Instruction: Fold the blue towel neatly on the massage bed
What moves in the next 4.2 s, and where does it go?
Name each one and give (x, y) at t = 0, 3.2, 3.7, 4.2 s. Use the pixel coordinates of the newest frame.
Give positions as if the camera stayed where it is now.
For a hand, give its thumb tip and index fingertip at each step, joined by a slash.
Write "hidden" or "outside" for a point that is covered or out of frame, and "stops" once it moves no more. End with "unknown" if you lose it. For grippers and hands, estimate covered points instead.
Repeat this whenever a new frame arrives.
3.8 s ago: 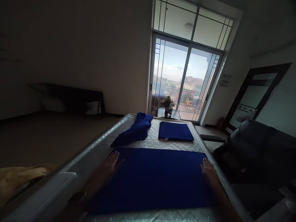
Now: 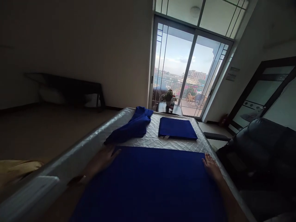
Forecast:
left hand: (121, 148)/(115, 144) (161, 207)/(165, 185) unknown
right hand: (204, 161)/(206, 155) (154, 198)/(157, 177) (213, 193)/(212, 180) (212, 158)/(211, 156)

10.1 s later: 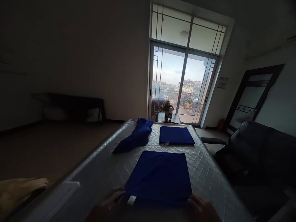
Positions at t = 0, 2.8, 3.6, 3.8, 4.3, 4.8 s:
left hand: (127, 195)/(131, 196) (138, 182)/(142, 188) (148, 176)/(145, 168) (144, 179)/(140, 170) (159, 169)/(154, 162) (169, 160)/(164, 155)

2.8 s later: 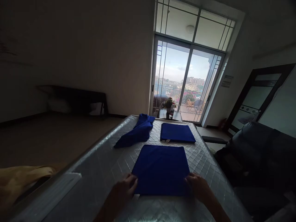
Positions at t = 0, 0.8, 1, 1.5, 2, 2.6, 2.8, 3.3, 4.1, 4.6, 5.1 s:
left hand: (138, 177)/(142, 183) (148, 172)/(145, 163) (144, 174)/(141, 165) (160, 165)/(154, 158) (170, 157)/(165, 152) (149, 155)/(144, 150) (148, 154)/(144, 150) (157, 153)/(152, 149) (160, 147)/(156, 144) (154, 147)/(150, 143) (181, 152)/(180, 148)
right hand: (186, 179)/(183, 182) (179, 173)/(182, 164) (179, 171)/(182, 163) (178, 159)/(181, 153) (179, 158)/(181, 152) (178, 153)/(180, 147) stops

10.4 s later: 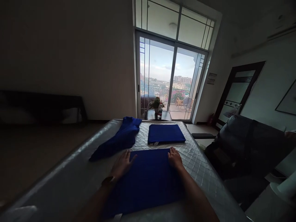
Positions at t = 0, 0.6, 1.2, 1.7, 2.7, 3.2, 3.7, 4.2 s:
left hand: (136, 155)/(131, 151) (141, 153)/(135, 149) (154, 162)/(152, 156) (134, 167)/(129, 159) (138, 178)/(138, 170) (145, 187)/(145, 176) (168, 190)/(166, 178) (126, 201)/(125, 186)
right hand: (169, 153)/(171, 147) (167, 157)/(169, 150) (167, 157)/(170, 150) (168, 161)/(170, 154) (170, 174)/(172, 164) (173, 187)/(172, 175) (172, 199)/(174, 182) (175, 201)/(172, 186)

